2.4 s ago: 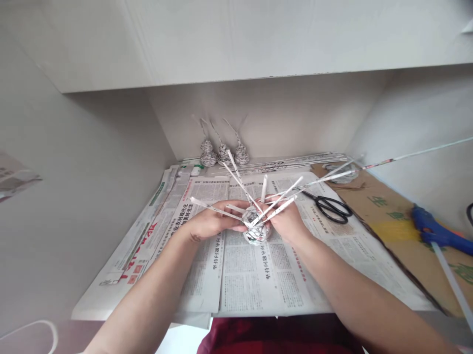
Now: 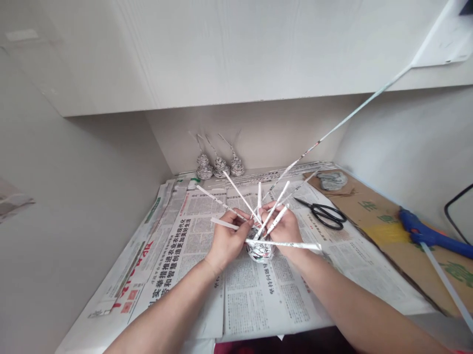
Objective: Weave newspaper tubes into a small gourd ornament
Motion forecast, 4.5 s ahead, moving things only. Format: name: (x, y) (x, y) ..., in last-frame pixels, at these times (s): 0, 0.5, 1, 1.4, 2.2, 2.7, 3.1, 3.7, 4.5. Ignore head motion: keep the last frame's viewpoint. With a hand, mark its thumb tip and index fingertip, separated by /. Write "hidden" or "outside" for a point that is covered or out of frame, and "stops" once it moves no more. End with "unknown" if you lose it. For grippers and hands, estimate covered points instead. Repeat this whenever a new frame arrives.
partly woven newspaper gourd with protruding tubes: (259, 246) (256, 245) (255, 244) (253, 241) (251, 239) (249, 241) stops
left hand: (254, 221)/(251, 221) (252, 221)/(255, 221) (252, 223)/(256, 223) (250, 221)/(253, 220) (242, 223)/(252, 223) (248, 222)/(250, 215) (248, 217)/(249, 218) (253, 221)/(254, 217) (241, 221)/(246, 220)
right hand: (257, 210)/(262, 212) (257, 212)/(256, 203) (259, 211)/(258, 205) (258, 210)/(259, 212) (254, 217)/(255, 217) (252, 218)/(255, 215) (253, 222)/(256, 220) (256, 222)/(256, 224) (250, 225)/(252, 222)

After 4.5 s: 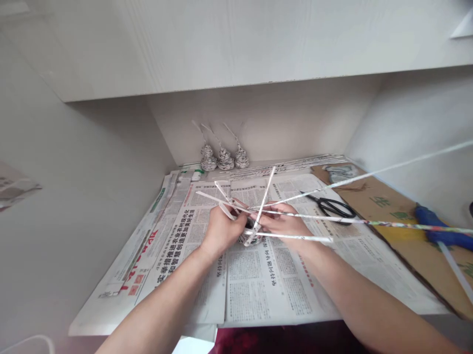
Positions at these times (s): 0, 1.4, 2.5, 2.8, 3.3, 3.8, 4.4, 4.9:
partly woven newspaper gourd with protruding tubes: (251, 234) (255, 234) (255, 238) (255, 237) (258, 237) (259, 241) (250, 233) (252, 235)
left hand: (244, 213)/(250, 212) (250, 216)/(252, 209) (246, 211)/(248, 214) (245, 210)/(247, 213) (248, 223)/(255, 210) (259, 222)/(254, 217) (247, 211)/(246, 211) (247, 213)/(248, 213)
right hand: (253, 217)/(256, 215) (256, 213)/(254, 210) (256, 215)/(254, 215) (257, 218)/(257, 219) (260, 215)/(259, 214) (257, 220)/(257, 220) (259, 213)/(263, 225) (260, 215)/(260, 213)

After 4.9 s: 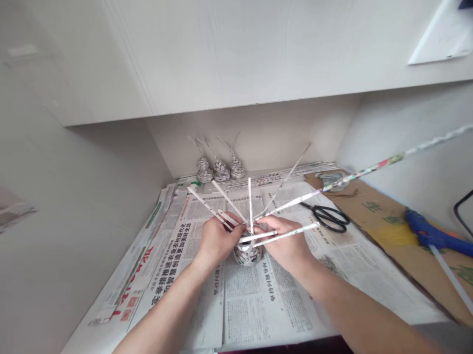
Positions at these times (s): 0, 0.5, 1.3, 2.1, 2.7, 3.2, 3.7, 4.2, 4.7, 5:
partly woven newspaper gourd with protruding tubes: (248, 249) (250, 248) (255, 253) (251, 250) (251, 250) (249, 243) (246, 239) (246, 241) (245, 241) (243, 243)
left hand: (243, 226)/(243, 226) (244, 225)/(242, 227) (251, 230)/(253, 230) (245, 229)/(250, 228) (248, 223)/(249, 226) (237, 215)/(239, 218) (238, 218)/(241, 222) (241, 221)/(242, 225) (240, 224)/(243, 227) (242, 226)/(246, 224)
right hand: (255, 228)/(255, 226) (254, 224)/(262, 238) (260, 212)/(262, 211) (253, 227)/(249, 222) (252, 228)/(252, 220) (254, 225)/(253, 222) (248, 227)/(248, 225) (252, 224)/(254, 227) stops

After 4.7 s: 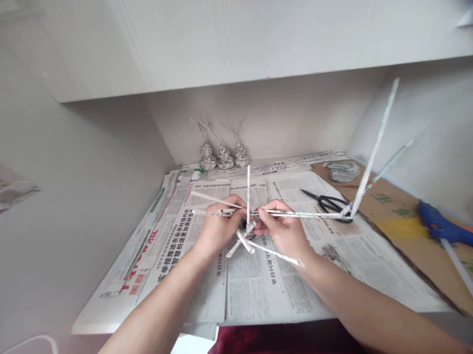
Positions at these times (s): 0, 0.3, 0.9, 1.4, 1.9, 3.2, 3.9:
right hand: (259, 210)/(261, 215) (260, 210)/(260, 215) (292, 185)/(285, 189) (264, 216)/(255, 210) (262, 205)/(261, 211) (261, 207)/(265, 205) (256, 213)/(255, 210)

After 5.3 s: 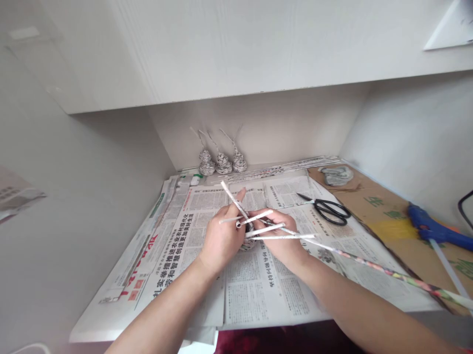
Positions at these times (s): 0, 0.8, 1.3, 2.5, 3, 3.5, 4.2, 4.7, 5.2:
partly woven newspaper gourd with protruding tubes: (248, 236) (248, 236) (248, 233) (251, 236) (254, 242) (256, 247) (255, 247) (254, 247) (251, 247)
left hand: (238, 220)/(247, 199) (241, 218)/(251, 215) (236, 214)/(243, 213) (239, 220)/(247, 218) (247, 241)/(258, 213) (249, 230)/(255, 219) (252, 227)/(250, 221) (251, 227)/(249, 225) (243, 225)/(245, 224)
right hand: (254, 219)/(249, 216) (256, 220)/(251, 217) (254, 218)/(253, 219) (251, 217)/(251, 219) (257, 220)/(256, 221) (254, 225)/(256, 225) (250, 224)/(253, 226) (251, 226)/(253, 227) (253, 224)/(251, 224)

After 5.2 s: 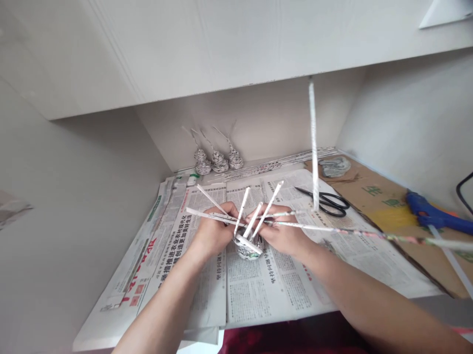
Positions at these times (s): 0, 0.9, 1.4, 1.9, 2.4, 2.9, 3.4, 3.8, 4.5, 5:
left hand: (240, 223)/(242, 223) (234, 217)/(240, 214) (239, 221)/(244, 216) (244, 218)/(248, 213) stops
right hand: (250, 222)/(248, 222) (249, 217)/(257, 234) (255, 222)/(247, 223) (258, 202)/(262, 199) (258, 214)/(255, 208) (254, 214)/(257, 213) (251, 214)/(251, 214) stops

